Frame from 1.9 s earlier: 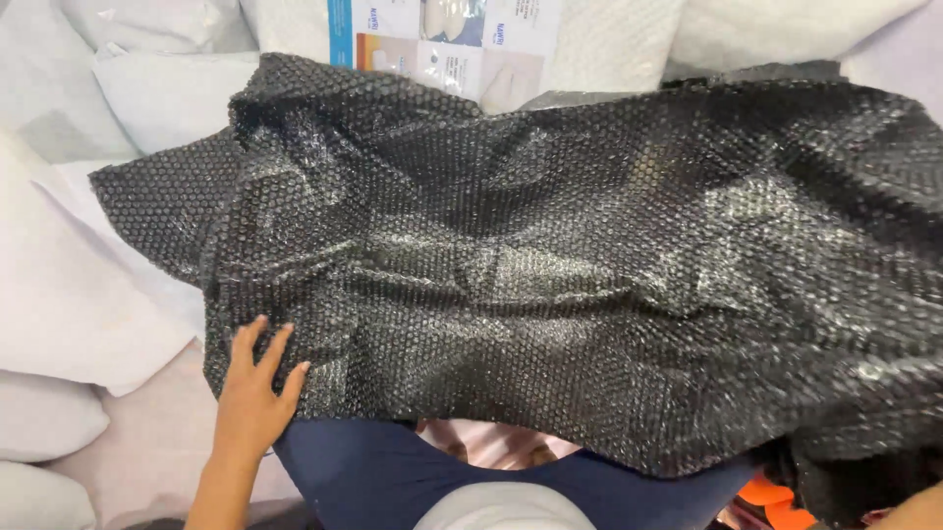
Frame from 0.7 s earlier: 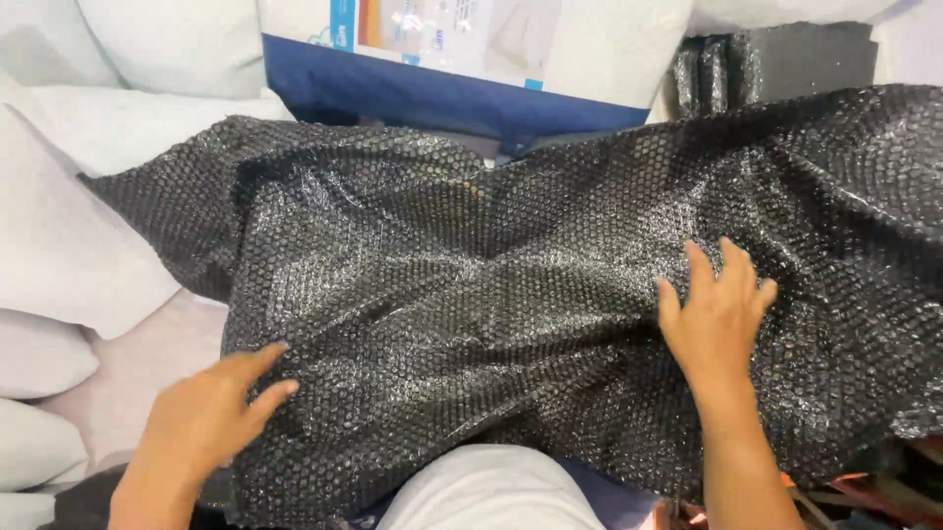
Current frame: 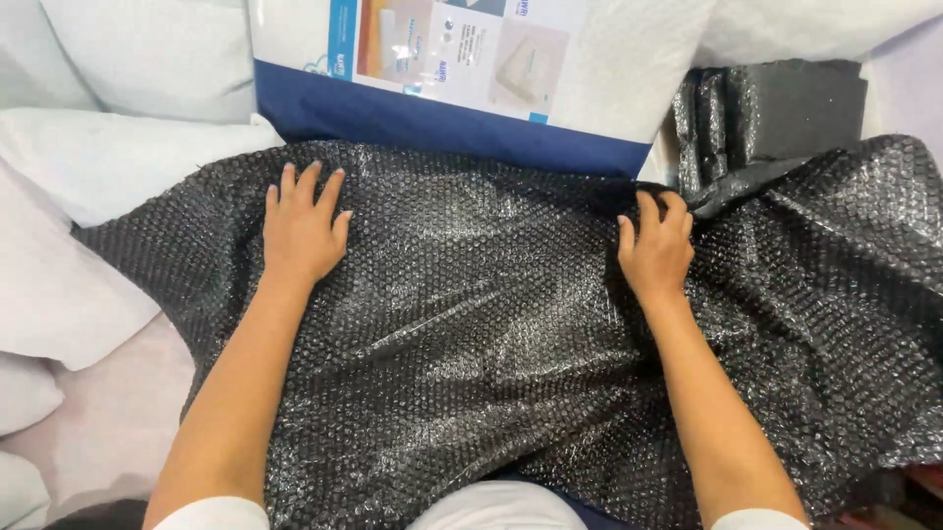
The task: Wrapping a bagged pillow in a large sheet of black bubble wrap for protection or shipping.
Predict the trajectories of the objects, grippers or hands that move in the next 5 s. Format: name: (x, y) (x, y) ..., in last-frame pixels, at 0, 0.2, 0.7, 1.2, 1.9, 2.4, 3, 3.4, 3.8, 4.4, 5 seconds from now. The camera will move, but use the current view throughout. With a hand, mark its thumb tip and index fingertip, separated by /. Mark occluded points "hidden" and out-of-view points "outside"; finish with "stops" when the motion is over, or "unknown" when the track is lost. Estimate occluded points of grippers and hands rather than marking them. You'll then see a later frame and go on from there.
large black bubble wrap sheet: (508, 324) (510, 322) (501, 311) (501, 311) (501, 311) (501, 311) (501, 311) (501, 311) (501, 311) (730, 305) (722, 267)
white pillow in clear and blue bag: (471, 59) (471, 59) (470, 24) (459, 16) outside (484, 20) (487, 129) (484, 310) (476, 352) stops
left hand: (346, 213)/(338, 173) (354, 211)/(353, 162) (315, 148)/(282, 143) (300, 72)/(266, 105) (288, 76)/(249, 95) (314, 66)/(274, 61) (243, 84)/(191, 22) (290, 390)/(262, 383) (322, 399)/(270, 412) (277, 243)/(281, 210) (268, 203)/(262, 209)
right hand: (622, 220)/(640, 196) (618, 205)/(642, 187) (605, 190)/(643, 167) (604, 155)/(633, 130) (608, 131)/(648, 83) (625, 97)/(651, 80) (768, 128)/(746, 108) (696, 367)/(692, 334) (653, 371)/(653, 354) (623, 220)/(615, 204) (637, 211)/(657, 208)

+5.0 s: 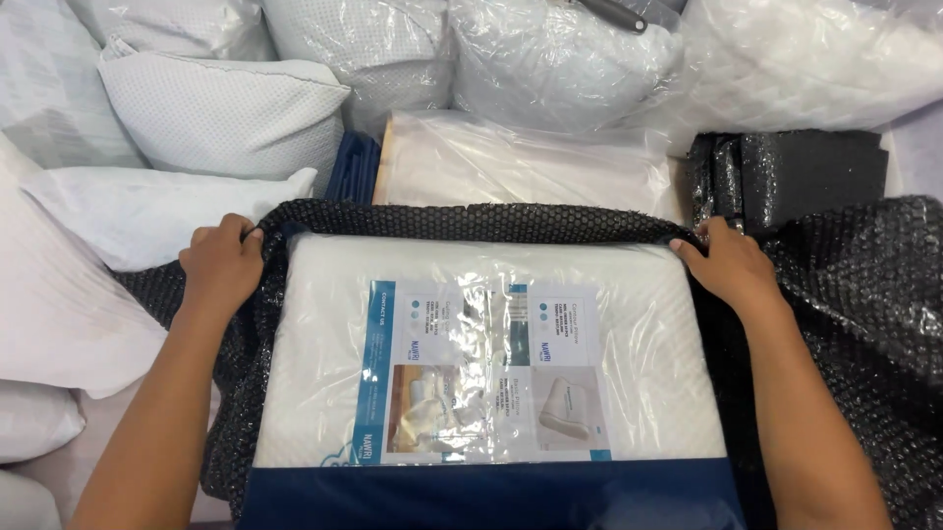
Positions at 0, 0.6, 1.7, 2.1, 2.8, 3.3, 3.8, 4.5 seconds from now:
large black bubble wrap sheet: (788, 346) (796, 358) (799, 509) (806, 507) (785, 428) (805, 445) (754, 487) (598, 419)
white pillow in clear and blue bag: (486, 375) (477, 376) (491, 283) (486, 304) (489, 320) (486, 324) (484, 314) (404, 294)
left hand: (255, 230)/(250, 234) (289, 270)/(274, 264) (297, 358)/(292, 338) (290, 374)/(285, 350) (313, 400)/(286, 368) (310, 396)/(301, 362) (318, 371)/(299, 346) (455, 401)/(453, 375)
right hand: (679, 243)/(701, 235) (654, 269)/(667, 287) (699, 353)/(704, 338) (693, 360)/(695, 348) (894, 402)/(899, 401) outside (815, 344)/(894, 290) (512, 371)/(533, 313)

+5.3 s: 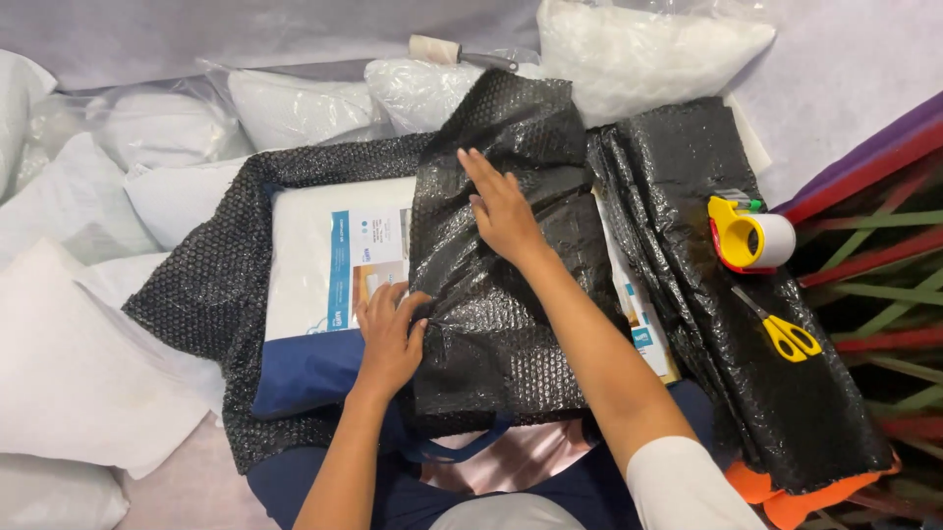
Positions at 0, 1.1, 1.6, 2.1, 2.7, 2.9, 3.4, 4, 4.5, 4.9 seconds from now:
large black bubble wrap sheet: (471, 272) (477, 259) (473, 250) (446, 256) (443, 287) (428, 283) (379, 310) (382, 319) (424, 311) (408, 301)
left hand: (423, 319)/(428, 296) (557, 167)/(550, 159) (515, 146)/(500, 150) (437, 201)/(423, 170) (204, 421)/(177, 454) (219, 430)/(226, 429) (99, 434)/(35, 460) (393, 454)/(400, 447) (292, 384)/(250, 351) (280, 397)/(261, 376)
right hand: (477, 197)/(459, 153) (521, 274)/(537, 241) (533, 309)/(554, 270) (520, 334)/(546, 285) (452, 372)/(449, 327) (446, 369)/(442, 328) (455, 368)/(449, 331) (396, 383)/(416, 317) (440, 356)/(447, 337) (430, 278)/(439, 273)

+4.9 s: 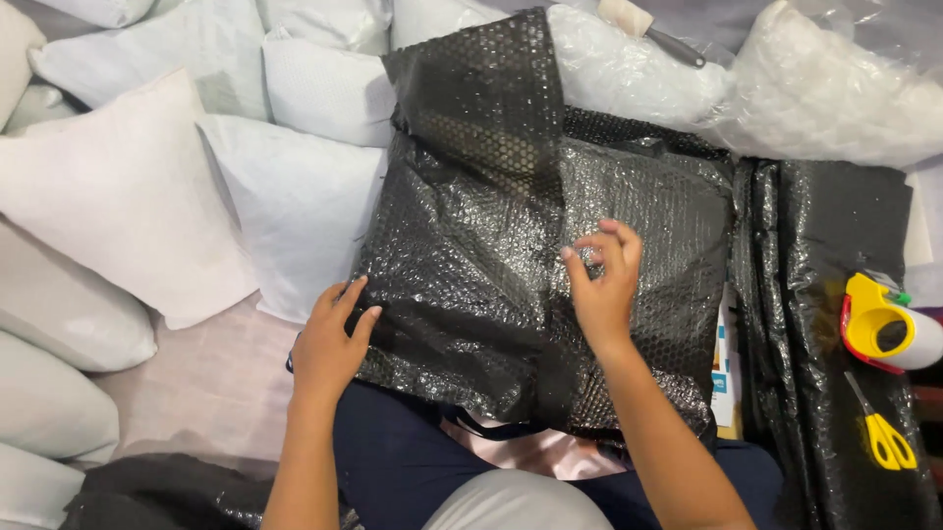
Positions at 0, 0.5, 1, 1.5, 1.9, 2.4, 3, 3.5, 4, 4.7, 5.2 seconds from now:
large black bubble wrap sheet: (538, 265) (525, 252) (538, 254) (549, 264) (567, 292) (581, 301) (578, 296) (581, 295) (497, 298) (469, 294) (458, 288)
left hand: (378, 307)/(362, 279) (365, 318)/(334, 286) (362, 321)/(352, 327) (380, 328)/(341, 295) (424, 358)/(378, 297) (496, 355)/(497, 307) (432, 336)/(384, 292) (516, 390)/(515, 335) (424, 337)/(439, 347) (514, 370)/(493, 311) (440, 337)/(474, 332)
right hand: (566, 250)/(579, 250) (551, 123)/(552, 102) (597, 152)/(598, 134) (598, 319)/(629, 289) (595, 357)/(625, 328) (597, 351)/(622, 317) (677, 400)/(750, 388) (639, 404)/(679, 377) (766, 392)/(756, 383) (672, 431)/(684, 425) (603, 426)/(618, 428)

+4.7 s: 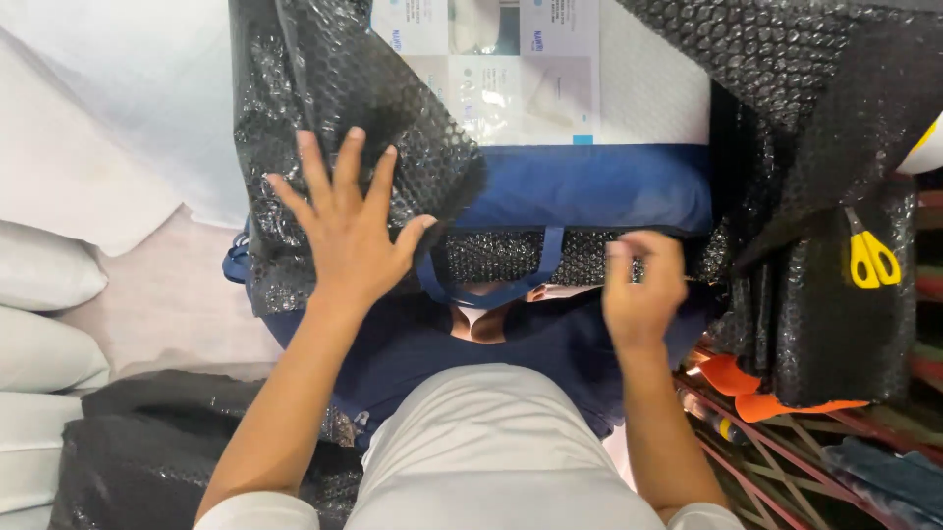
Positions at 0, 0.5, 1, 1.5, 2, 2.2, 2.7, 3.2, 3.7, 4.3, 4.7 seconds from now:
large black bubble wrap sheet: (368, 132) (357, 129) (359, 124) (377, 123) (388, 118) (396, 101) (403, 75) (410, 80) (425, 86) (415, 105) (444, 110)
white pillow in clear and blue bag: (508, 103) (508, 103) (508, 103) (508, 103) (508, 103) (566, 121) (520, 89) (515, 98) (515, 109) (515, 109) (519, 115)
left hand: (436, 212)/(393, 144) (346, 190)/(378, 173) (413, 236)/(420, 178) (468, 227)/(505, 184) (485, 209)/(501, 176) (485, 198)/(495, 167) (477, 174)/(488, 142) (481, 184)/(492, 152) (481, 205)/(492, 176) (469, 214)/(488, 178) (461, 217)/(483, 178)
right hand: (617, 247)/(629, 238) (554, 262)/(569, 261) (572, 162)/(585, 130) (615, 193)/(610, 180) (524, 286)/(526, 287) (513, 284)/(516, 285) (532, 189)/(552, 178) (534, 197)/(549, 190) (567, 264)/(585, 251) (531, 148)/(551, 134) (521, 142)/(529, 138)

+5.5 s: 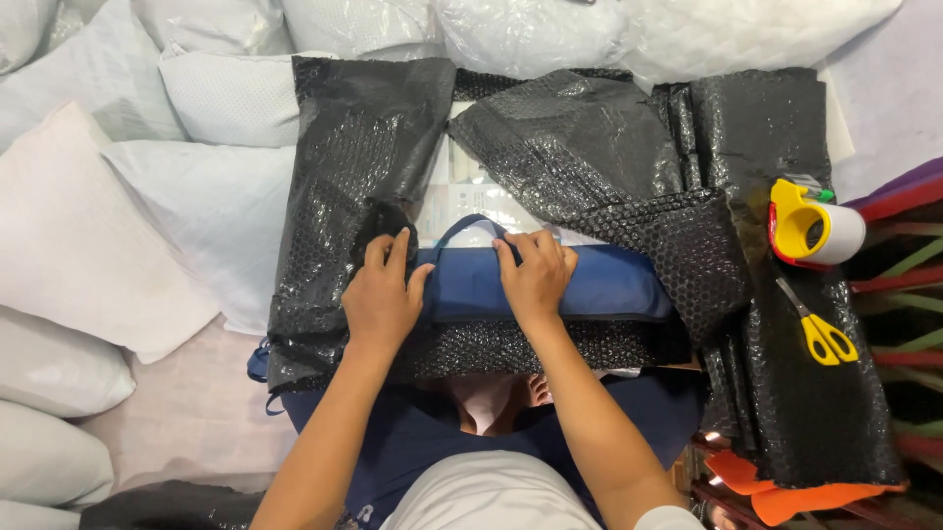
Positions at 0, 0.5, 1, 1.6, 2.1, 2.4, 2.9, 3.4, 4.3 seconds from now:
large black bubble wrap sheet: (405, 213) (415, 223) (448, 217) (500, 216) (498, 228) (498, 223) (499, 229) (501, 230) (491, 222)
white pillow in clear and blue bag: (479, 221) (478, 223) (507, 238) (507, 238) hidden hidden hidden hidden hidden
left hand: (429, 264)/(403, 234) (433, 293)/(436, 287) (464, 279)/(463, 243) (462, 281)/(459, 245) (451, 263)/(459, 250) (470, 274)/(455, 274) (466, 274)/(449, 281) (464, 285)/(447, 289) (460, 281)/(445, 282)
right hand: (496, 243)/(506, 239) (496, 245)/(509, 238) (618, 251)/(658, 232) (545, 331)/(587, 332) (467, 318)/(467, 318) (463, 351)/(475, 329) (683, 357)/(673, 349) (654, 375)/(648, 359) (648, 119)/(662, 108)

